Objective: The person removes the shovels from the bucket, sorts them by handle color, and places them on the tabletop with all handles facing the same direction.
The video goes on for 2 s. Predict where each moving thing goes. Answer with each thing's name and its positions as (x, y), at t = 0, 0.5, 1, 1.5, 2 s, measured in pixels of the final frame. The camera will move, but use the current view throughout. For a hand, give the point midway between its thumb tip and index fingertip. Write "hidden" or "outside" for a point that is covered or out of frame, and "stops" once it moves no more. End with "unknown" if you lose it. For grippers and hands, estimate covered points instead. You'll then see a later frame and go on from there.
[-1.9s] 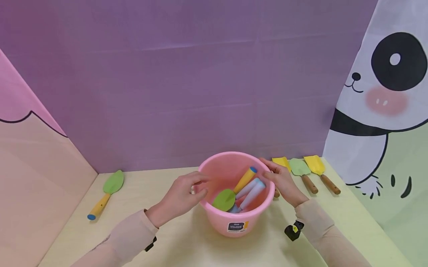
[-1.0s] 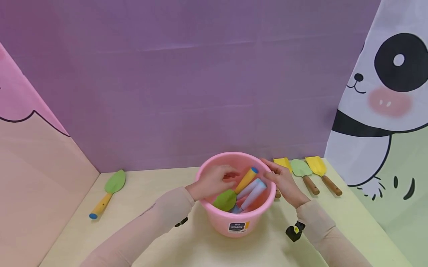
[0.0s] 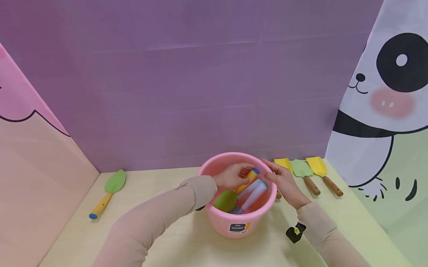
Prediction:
green shovel with yellow handle: (237, 192) (237, 193) (237, 193) (237, 193) (228, 187)
left hand: (248, 173) (249, 177) (250, 177) (248, 176) (234, 167)

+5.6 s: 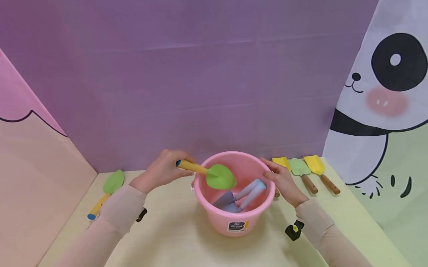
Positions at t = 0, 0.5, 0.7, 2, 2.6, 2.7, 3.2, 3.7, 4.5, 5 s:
green shovel with yellow handle: (207, 172) (201, 168) (200, 169) (167, 159) (148, 167) (145, 170) (139, 181) (133, 187) (127, 193) (127, 193)
left hand: (189, 169) (181, 169) (179, 170) (147, 168) (134, 177) (132, 179) (127, 187) (122, 194) (117, 198) (118, 199)

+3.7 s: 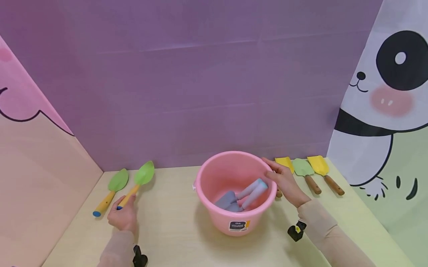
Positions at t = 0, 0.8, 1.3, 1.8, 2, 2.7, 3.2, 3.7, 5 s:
green shovel with yellow handle: (137, 186) (132, 192) (131, 191) (130, 191) (130, 191) stops
left hand: (127, 192) (123, 197) (123, 197) (122, 197) (123, 197) (125, 197) (126, 198) (120, 198) (169, 172)

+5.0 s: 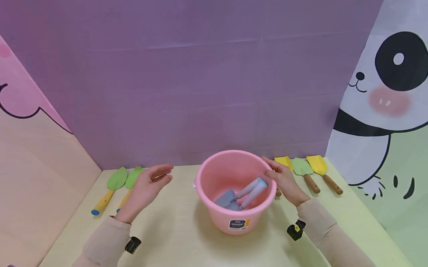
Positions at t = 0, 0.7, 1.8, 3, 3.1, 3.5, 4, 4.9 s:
light blue shovel with rounded blade: (247, 201) (247, 201) (247, 201) (246, 203) (246, 203) (244, 202) (234, 196) (228, 190)
left hand: (168, 170) (211, 177) (247, 183) (255, 193) (255, 194) (253, 193) (242, 185) (228, 179)

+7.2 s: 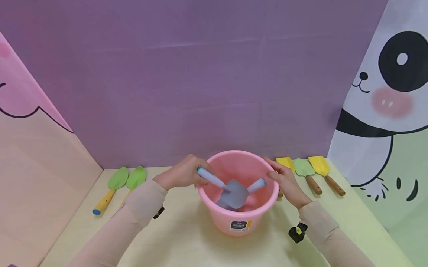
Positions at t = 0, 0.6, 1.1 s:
light blue shovel with rounded blade: (223, 186) (216, 173) (208, 166)
left hand: (205, 179) (198, 171) (189, 167)

